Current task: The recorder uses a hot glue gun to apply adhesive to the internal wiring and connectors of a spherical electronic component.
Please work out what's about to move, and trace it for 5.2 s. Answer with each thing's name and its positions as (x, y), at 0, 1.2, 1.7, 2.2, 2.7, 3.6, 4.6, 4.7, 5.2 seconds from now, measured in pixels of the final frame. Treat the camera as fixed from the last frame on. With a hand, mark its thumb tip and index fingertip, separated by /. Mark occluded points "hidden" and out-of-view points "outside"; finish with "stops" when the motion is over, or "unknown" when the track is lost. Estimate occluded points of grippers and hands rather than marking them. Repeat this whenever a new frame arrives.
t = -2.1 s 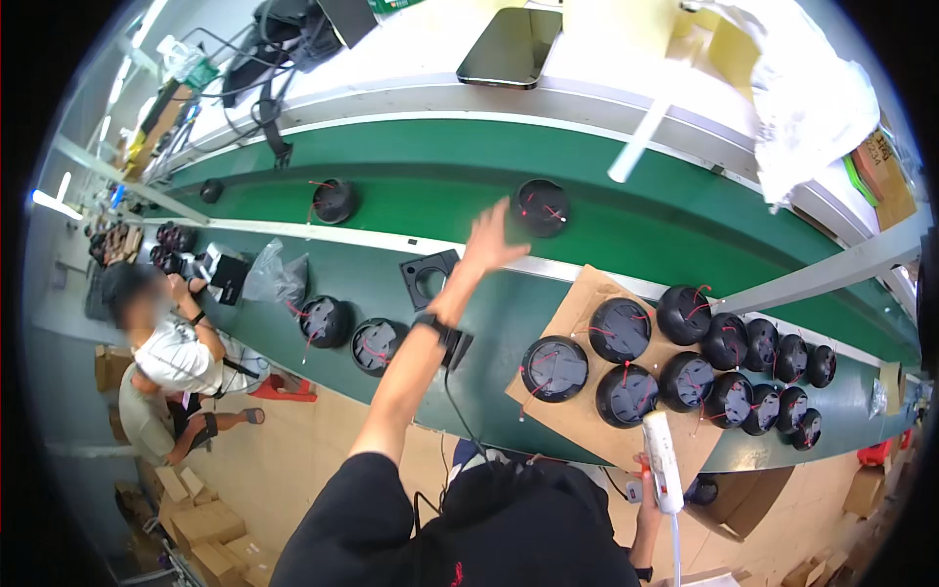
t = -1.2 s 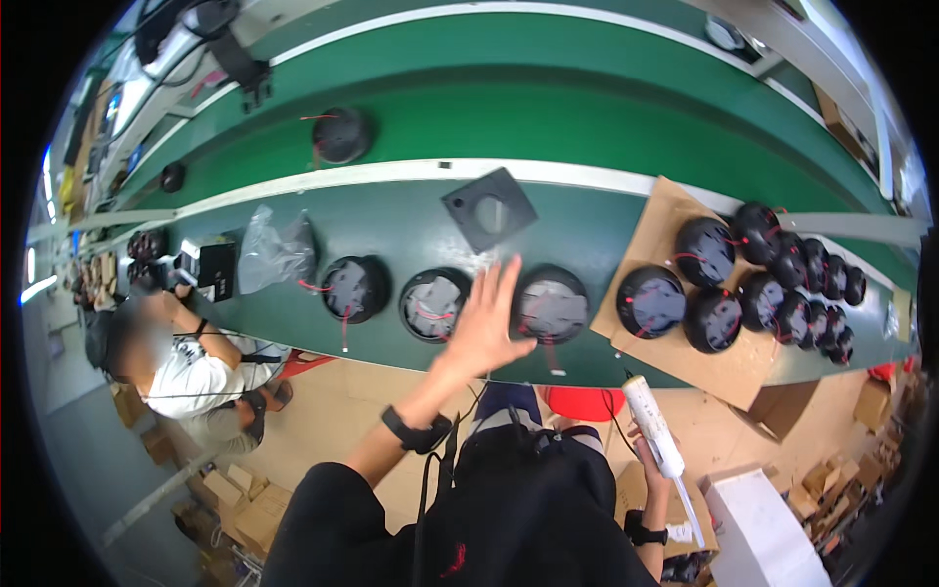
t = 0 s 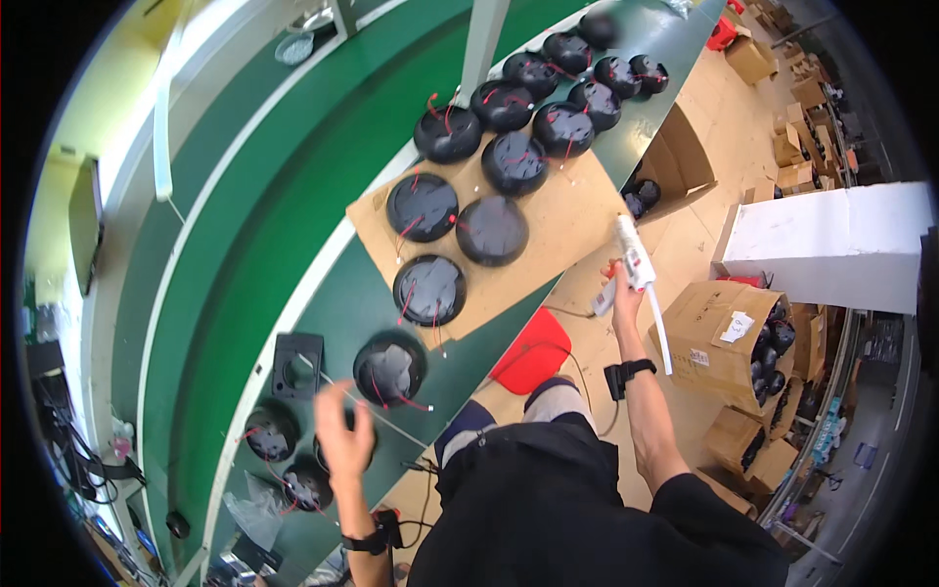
white hot glue gun: (634, 254) (556, 214) stops
black round housing with red wires: (594, 104) (594, 104) (594, 104) (594, 104) (594, 104) (594, 104) (594, 104) (594, 104) (697, 154)
black round housing with red wires: (568, 53) (568, 53) (568, 53) (568, 53) (568, 53) (532, 49) (664, 166) (666, 159) hidden
black round housing with red wires: (618, 78) (618, 78) (618, 78) (618, 78) (618, 78) (679, 179) hidden hidden hidden
black round housing with red wires: (597, 31) (597, 31) (597, 31) (586, 30) (703, 123) hidden hidden hidden hidden
black round housing with red wires: (647, 75) (647, 75) (634, 78) (671, 99) (606, 223) hidden hidden hidden hidden
left hand: (357, 404)/(348, 386) (644, 272)/(644, 266) (649, 79)/(609, 50) (688, 110)/(659, 82) (613, 207)/(596, 219) (691, 178)/(660, 184) (649, 159)/(632, 165) (633, 142)/(616, 147) (709, 157)/(674, 163)
right hand: (619, 262)/(617, 261) (697, 291)/(690, 292) (732, 86)/(725, 81) (577, 40)/(553, 3) (721, 134)/(686, 121) (543, 70)/(522, 23) (671, 158)/(654, 152) (681, 157)/(668, 154) (590, 54)/(578, 42)

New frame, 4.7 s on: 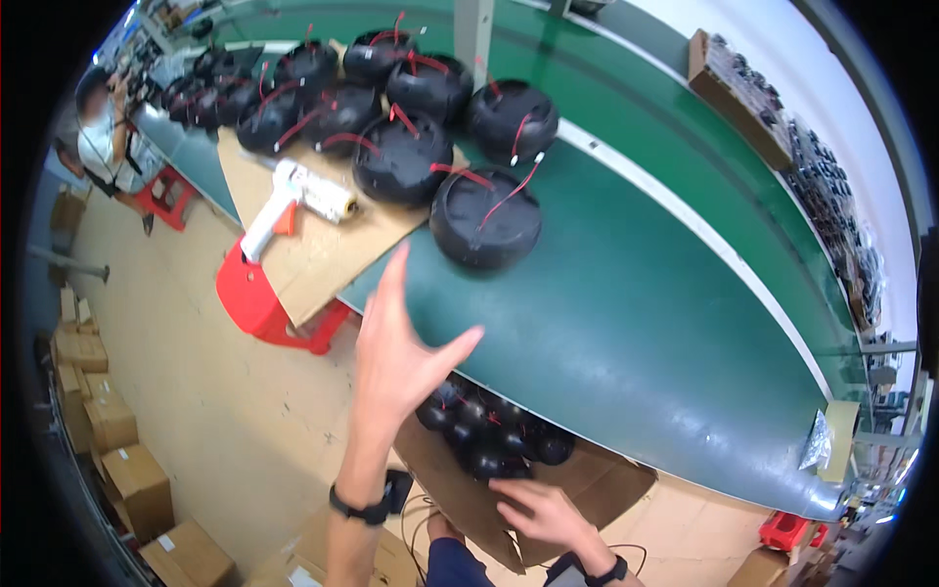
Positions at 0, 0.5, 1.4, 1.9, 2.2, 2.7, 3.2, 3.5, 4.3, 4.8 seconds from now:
black round housing with red wires: (402, 157) (402, 157) (402, 157) (402, 157) (402, 157) (402, 157) (407, 146) (514, 362) hidden hidden
black round housing with red wires: (512, 120) (512, 120) (512, 120) (553, 308) (479, 479) (527, 427) hidden hidden hidden hidden
black round housing with red wires: (486, 217) (533, 529) hidden hidden hidden hidden hidden hidden hidden hidden
left hand: (468, 351)/(415, 282) (538, 553)/(507, 486) (561, 250)/(546, 181) (563, 376)/(609, 294) (513, 510)/(503, 452) (538, 382)/(539, 373) (428, 173)/(394, 89) (517, 426)/(542, 340) (487, 466)/(491, 448) (471, 113)/(422, 39)
right hand: (510, 493)/(507, 465) (669, 294)/(680, 266) (668, 312)/(674, 278) (669, 305)/(675, 272) (676, 290)/(680, 260) (691, 293)/(692, 263) (672, 309)/(675, 276) (669, 310)/(673, 276) (676, 309)/(680, 274) (667, 305)/(671, 271)

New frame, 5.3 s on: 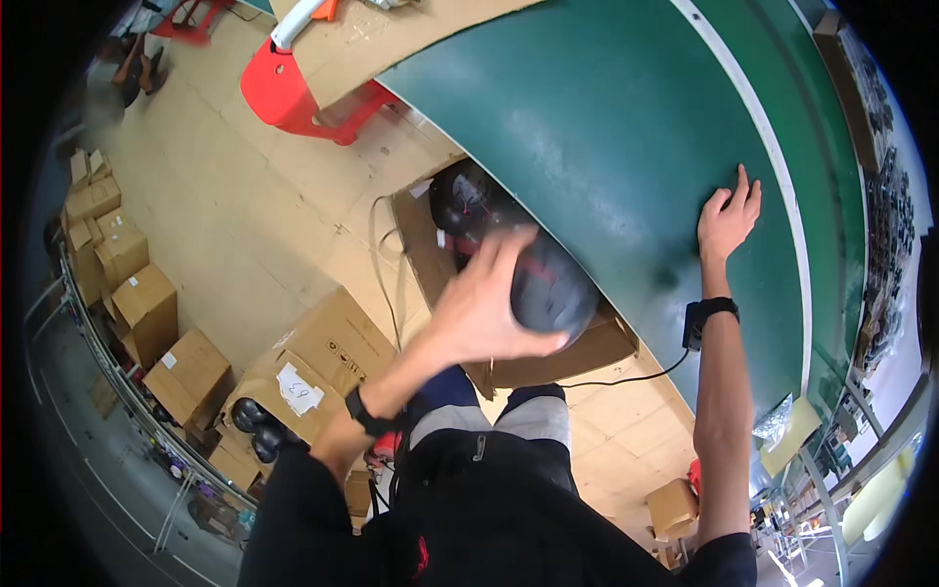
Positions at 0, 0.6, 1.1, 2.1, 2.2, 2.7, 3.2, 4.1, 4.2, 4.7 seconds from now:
black round housing with red wires: outside outside outside (447, 206) (435, 192) (440, 186) (440, 186) hidden hidden hidden
left hand: (559, 321)/(531, 217) (461, 311)/(464, 289) outside (423, 239)/(465, 199) (415, 222)/(461, 186) (394, 298)/(412, 281) (365, 382)/(360, 381) (389, 375)/(454, 340) (354, 324)/(446, 304) (364, 184)/(422, 199)
right hand: (728, 188)/(743, 164) (653, 253)/(681, 229) (520, 26)/(533, 7) (655, 217)/(674, 205) (568, 304)/(583, 285) (355, 460)/(349, 463) (391, 452)/(391, 455) (578, 240)/(576, 232) (545, 176)/(545, 179) (646, 60)/(630, 45)

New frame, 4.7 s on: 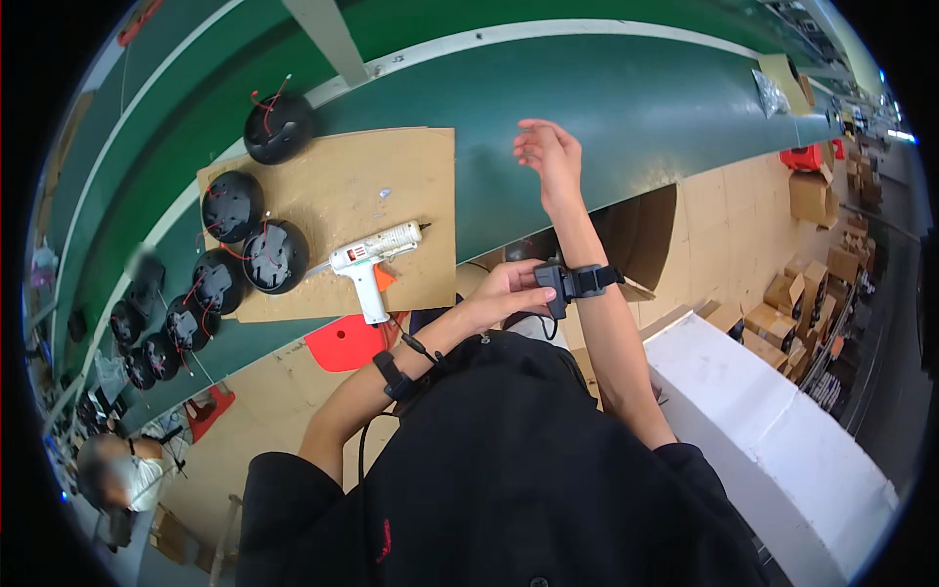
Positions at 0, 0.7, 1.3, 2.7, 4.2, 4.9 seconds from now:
black round housing with red wires: (232, 205) (233, 212) (211, 166) hidden hidden hidden
black round housing with red wires: (274, 255) (274, 255) (274, 255) (274, 255) (535, 236) hidden
black round housing with red wires: (279, 128) (269, 139) (427, 230) hidden hidden hidden
left hand: (552, 297)/(563, 275) (254, 200)/(187, 182) (243, 172)/(182, 128) (571, 267)/(572, 239) (541, 257)/(535, 212) (261, 285)/(205, 269)
right hand: (535, 125)/(517, 123) (288, 168)/(273, 99) (429, 292)/(456, 182) (601, 250)/(600, 241) (604, 337)/(596, 338) (544, 249)/(536, 247)

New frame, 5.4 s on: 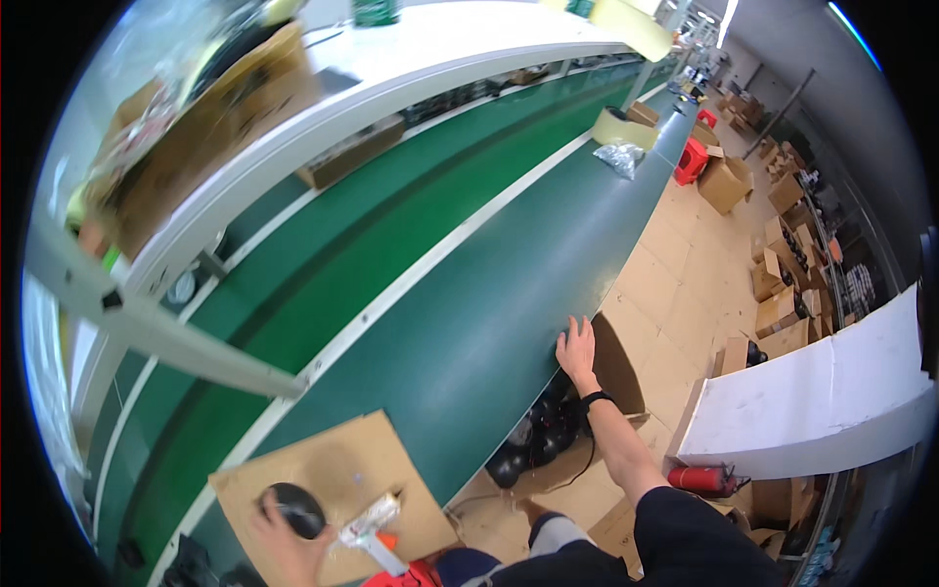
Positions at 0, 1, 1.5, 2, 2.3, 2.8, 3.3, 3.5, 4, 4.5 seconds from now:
black round housing with red wires: hidden hidden (234, 581) (258, 505) (456, 365) (613, 181) stops
black round housing with red wires: outside outside outside outside outside outside outside outside (226, 586) (299, 437)
black round housing with red wires: (293, 512) (593, 153) stops
left hand: (329, 532)/(273, 494) (431, 397)/(425, 383) (244, 566)/outside (269, 545)/(229, 534) (451, 409)/(407, 358) (482, 369)/(474, 343) (238, 545)/(231, 552) outside (244, 586)/outside (328, 484)/(266, 440)
right hand: (560, 336)/(567, 318) (557, 328)/(574, 317) (588, 309)/(591, 306) (581, 324)/(597, 314) (557, 328)/(576, 321) (557, 328)/(579, 321) (579, 316)/(588, 307) (595, 311)/(593, 299) (595, 299)/(603, 293) (579, 325)/(589, 324)

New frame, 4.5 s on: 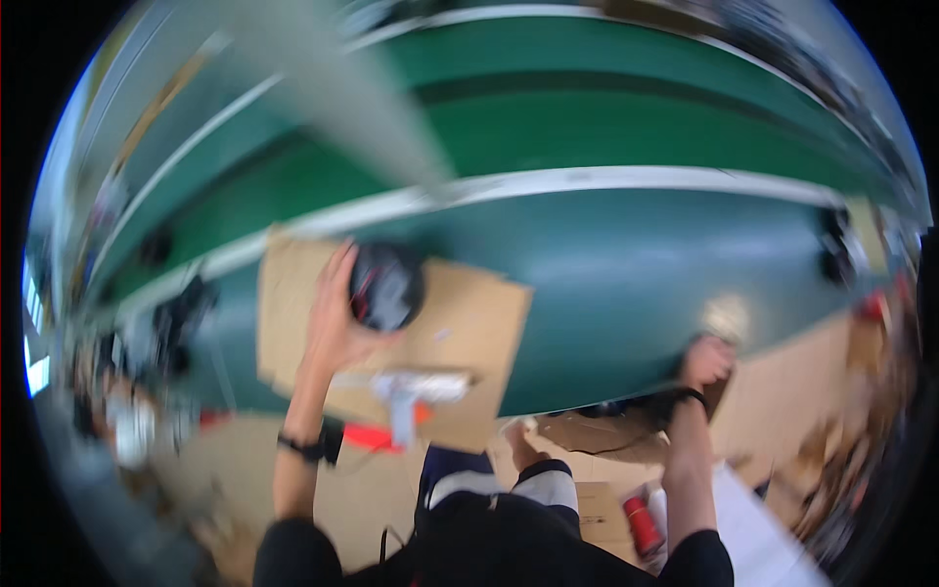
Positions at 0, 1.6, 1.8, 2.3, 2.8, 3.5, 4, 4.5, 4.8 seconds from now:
black round housing with red wires: (836, 264) (836, 264) (836, 264) (836, 264) (836, 264) (825, 266) (800, 267) (505, 572) (348, 571)
black round housing with red wires: (386, 285) (483, 397) (331, 348) (209, 411) hidden hidden hidden (220, 382) (220, 382)
left hand: (378, 343)/(334, 258) (361, 319)/(312, 299) (276, 328)/(242, 339) (233, 372)/(202, 412) (368, 361)/(352, 328) (797, 280)/(814, 236) (758, 292)/(760, 233) (514, 540)/(445, 527) (373, 555)/(327, 547)
right hand: (696, 339)/(703, 346) (662, 330)/(684, 332) (672, 330)/(693, 334) (692, 336)/(706, 339) (743, 319)/(758, 321) (706, 309)/(725, 309) (710, 304)/(728, 304) (734, 312)/(736, 307) (547, 435)/(542, 430)

